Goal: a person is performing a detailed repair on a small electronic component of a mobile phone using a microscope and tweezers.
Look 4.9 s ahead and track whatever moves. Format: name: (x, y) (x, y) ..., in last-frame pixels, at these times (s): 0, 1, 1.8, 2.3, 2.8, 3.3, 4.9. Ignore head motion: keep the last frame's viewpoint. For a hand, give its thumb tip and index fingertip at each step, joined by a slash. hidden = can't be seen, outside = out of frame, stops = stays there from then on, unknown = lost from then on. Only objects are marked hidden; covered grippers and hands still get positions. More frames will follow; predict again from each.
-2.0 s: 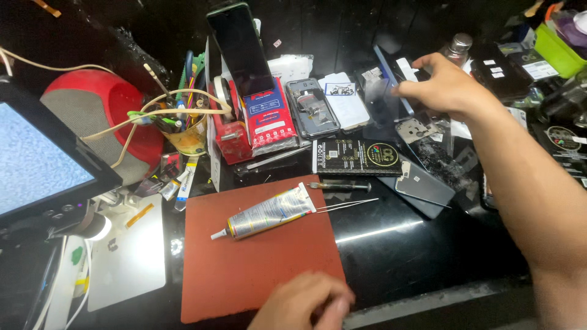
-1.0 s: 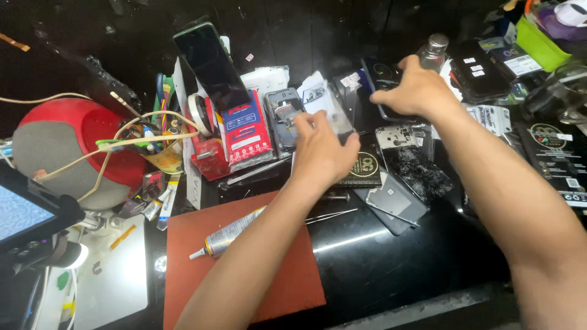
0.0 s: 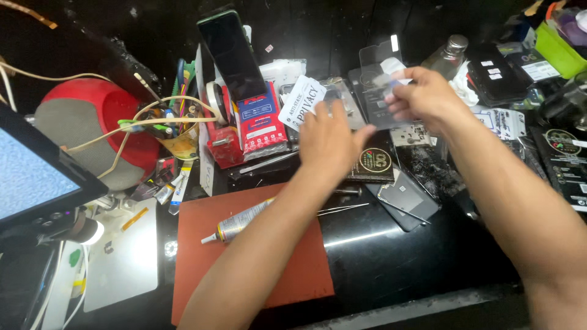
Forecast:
white PRIVACY protector sheet: (301, 103) (313, 22) (293, 53) stops
clear glass screen protector: (382, 75) (371, 78) (374, 89) stops
thin grey phone panel with orange patch: hidden hidden hidden (439, 99) (430, 85) (459, 70) (397, 47)
left hand: (369, 133)/(334, 102) (270, 110)/(250, 69) (211, 294)/(195, 277) (211, 293)/(199, 277) (209, 293)/(199, 279) (209, 292)/(201, 279) (207, 295)/(203, 284)
right hand: (392, 93)/(390, 84) (345, 19)/(343, 16) unknown

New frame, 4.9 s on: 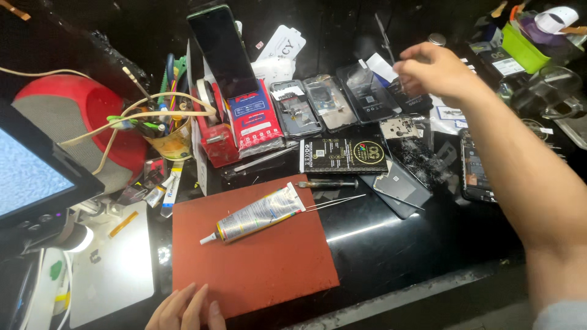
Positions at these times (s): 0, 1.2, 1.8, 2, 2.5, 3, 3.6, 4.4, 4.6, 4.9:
orange flex cable strip: (123, 225) (123, 225) (123, 225) (123, 225) (123, 225) (123, 225) (128, 218) (119, 246) stops
left hand: (208, 298)/(204, 287) (183, 326)/(175, 314) outside outside outside (107, 258)/(106, 259) (123, 243)/(120, 232) (133, 270)/(119, 248) (134, 272)/(119, 251) (127, 273)/(119, 261)

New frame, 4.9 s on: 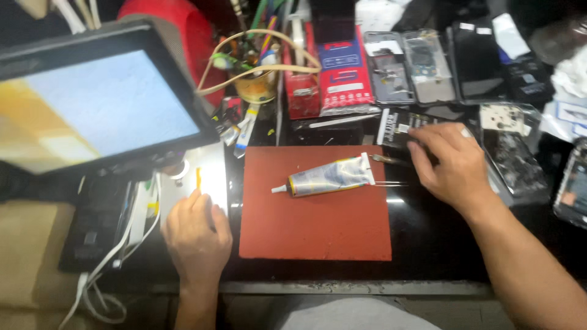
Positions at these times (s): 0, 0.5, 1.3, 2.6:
silver glue tube: (328, 176) (328, 176) (305, 198) (324, 202)
orange flex cable strip: (198, 180) (193, 183) (189, 189) (178, 187)
left hand: (210, 206)/(204, 195) (204, 214)/(203, 205) (205, 216)/(200, 208) (203, 217)/(196, 203)
right hand: (413, 141)/(411, 133) (378, 170)/(376, 165) (291, 188)/(281, 183) (261, 189)/(239, 174)

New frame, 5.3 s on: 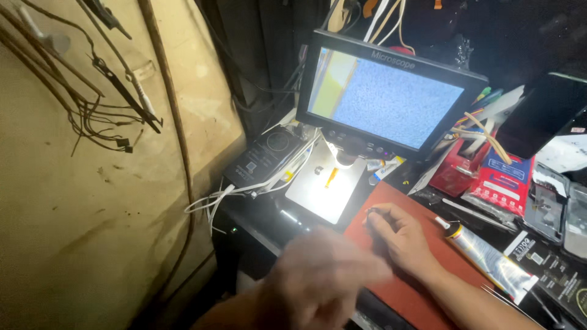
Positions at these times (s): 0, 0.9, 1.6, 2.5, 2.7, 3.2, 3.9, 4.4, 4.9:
small razor blade: (369, 216) (362, 218) (361, 213) (347, 177) (341, 170) stops
left hand: (358, 306)/(382, 294) (328, 212)/(329, 189) (334, 205)/(339, 183) (332, 209)/(335, 187) (332, 208)/(332, 188) (334, 208)/(335, 188) stops
right hand: (374, 215)/(367, 218) (366, 224)/(357, 217) (364, 222)/(353, 216) (347, 183)/(349, 174) (341, 173)/(345, 174) (343, 175)/(341, 172) stops

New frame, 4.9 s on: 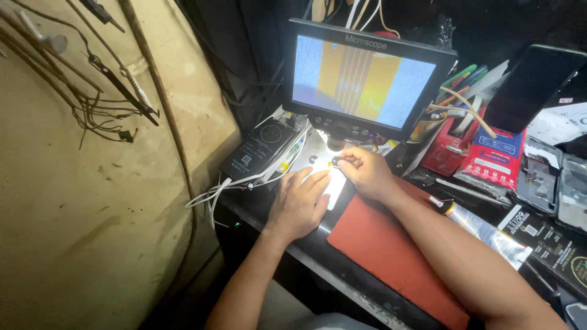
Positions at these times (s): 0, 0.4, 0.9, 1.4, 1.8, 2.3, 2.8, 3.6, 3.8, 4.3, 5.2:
small razor blade: (336, 161) (335, 162) (334, 163) (333, 161) (332, 163) (332, 163) (335, 160) (333, 161) (333, 162) (333, 170) (328, 185)
right hand: (340, 162)/(338, 158) (339, 164)/(336, 159) (338, 165)/(336, 158) (336, 162)/(332, 156) (337, 164)/(331, 158) (336, 165)/(331, 159) (337, 161)/(334, 157) (335, 162)/(333, 160) (333, 163)/(333, 160) (335, 173)/(333, 166) (333, 187)/(327, 180)

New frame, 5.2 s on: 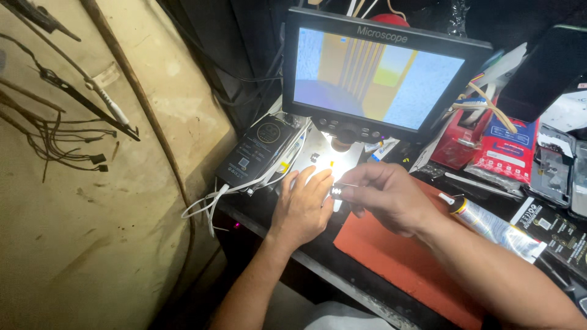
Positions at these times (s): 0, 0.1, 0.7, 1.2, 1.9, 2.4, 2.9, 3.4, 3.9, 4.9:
small razor blade: (338, 191) (337, 192) (341, 162) (341, 163) (348, 161) (353, 159) (358, 160) (362, 161) (354, 161) (337, 161)
right hand: (343, 193)/(335, 185) (343, 193)/(336, 184) (346, 164)/(345, 157) (344, 165)/(344, 160) (384, 210)/(383, 213) (373, 166)/(371, 175) (370, 175)/(368, 181) (366, 167)/(364, 158) (369, 187)/(366, 189) (339, 160)/(340, 158)

